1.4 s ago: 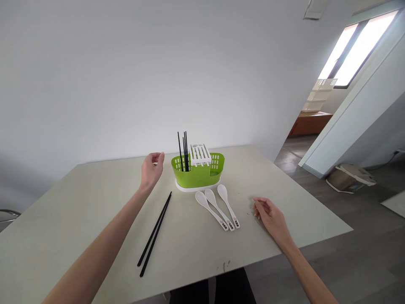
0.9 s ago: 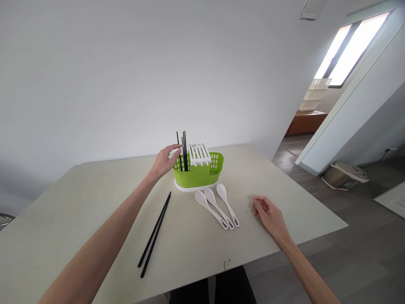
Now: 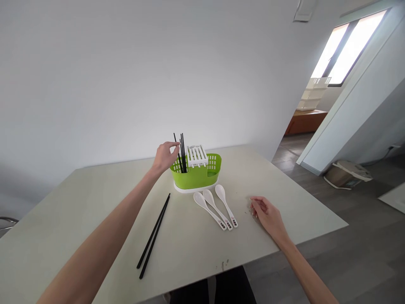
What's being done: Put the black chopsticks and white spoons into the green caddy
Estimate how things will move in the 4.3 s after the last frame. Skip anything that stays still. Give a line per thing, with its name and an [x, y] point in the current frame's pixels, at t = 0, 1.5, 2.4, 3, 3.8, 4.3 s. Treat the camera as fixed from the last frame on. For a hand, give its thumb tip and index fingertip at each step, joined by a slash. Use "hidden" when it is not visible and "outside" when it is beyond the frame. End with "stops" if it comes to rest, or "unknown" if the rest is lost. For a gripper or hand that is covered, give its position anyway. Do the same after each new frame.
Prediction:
pair of black chopsticks: [154, 235] [150, 236] [130, 188] [136, 200] [129, 151] [173, 152]
left hand: [177, 146]/[181, 144] [156, 223]/[155, 222] [135, 193]/[133, 192] [143, 208]/[138, 205] [147, 157]/[140, 156] [176, 155]/[172, 153]

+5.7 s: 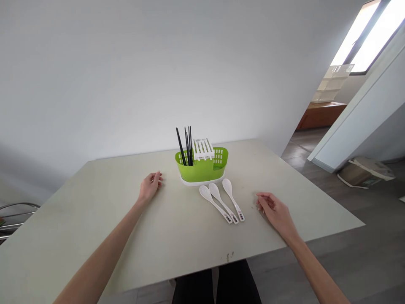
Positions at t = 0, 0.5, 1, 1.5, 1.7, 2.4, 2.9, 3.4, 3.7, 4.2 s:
white plastic spoon: [233, 198] [233, 199] [217, 184] [178, 148] [173, 152] [182, 157] stops
white plastic spoon: [223, 203] [223, 203] [223, 203] [223, 203] [223, 203] [223, 203] [223, 203] [223, 202] [226, 203] [207, 177]
left hand: [162, 170]/[162, 176] [151, 182]/[153, 186] [154, 186]/[156, 190] [154, 188]/[155, 192] [154, 188]/[156, 193] [154, 190]/[156, 195] stops
right hand: [259, 197]/[257, 197] [230, 189]/[233, 191] [208, 170]/[222, 177] [172, 140]/[177, 142] [171, 151]/[175, 151] [172, 164]/[179, 163] [206, 184]/[210, 189] [216, 194]/[220, 193] [222, 192]/[225, 197] [207, 165]/[214, 171]

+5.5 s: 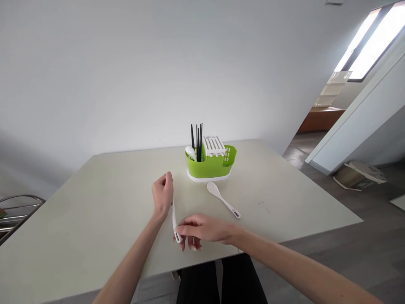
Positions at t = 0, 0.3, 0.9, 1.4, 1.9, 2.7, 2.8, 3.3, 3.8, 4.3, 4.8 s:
white plastic spoon: [174, 218] [187, 210] [188, 169] [187, 150] [190, 152] [191, 150] [192, 150] [189, 148] [185, 151] stops
white plastic spoon: [223, 199] [223, 199] [223, 199] [223, 199] [223, 199] [223, 199] [223, 199] [223, 199] [223, 199] [225, 199] [202, 181]
left hand: [169, 174]/[166, 188] [187, 185]/[181, 199] [183, 170]/[180, 180] [184, 148]/[177, 151] [195, 155]/[187, 155] [197, 151]/[187, 147] [198, 155]/[188, 149] [194, 152]/[185, 144] [185, 147]/[178, 142] [151, 182]/[153, 186] [155, 184]/[158, 190]
right hand: [174, 232]/[180, 243] [192, 218]/[199, 228] [239, 186]/[235, 181] [257, 188]/[254, 185] [256, 188]/[253, 185] [256, 188]/[253, 186] [256, 188]/[253, 186] [257, 188]/[254, 185] [258, 189]/[254, 187] [224, 193]/[224, 190] [195, 173]/[203, 178]

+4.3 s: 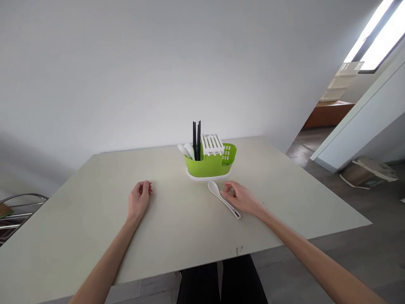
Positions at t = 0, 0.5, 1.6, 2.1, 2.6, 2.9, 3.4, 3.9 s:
white plastic spoon: [223, 199] [198, 182] [210, 137] stops
green utensil caddy: [210, 161] [210, 161] [210, 161] [211, 161] [233, 151] [240, 149] [243, 147] [243, 147]
left hand: [148, 181]/[151, 186] [152, 184]/[156, 190] [155, 186]/[158, 191] [155, 187]/[157, 193] [156, 187]/[157, 194] [155, 187]/[157, 193] [157, 188]/[158, 195] [162, 215]/[156, 228]
right hand: [223, 193]/[223, 190] [191, 173]/[200, 178] [192, 163]/[192, 148] [210, 160]/[205, 143] [234, 150]/[233, 135] [242, 146]/[242, 132] [239, 187]/[241, 170] [238, 199]/[237, 184]

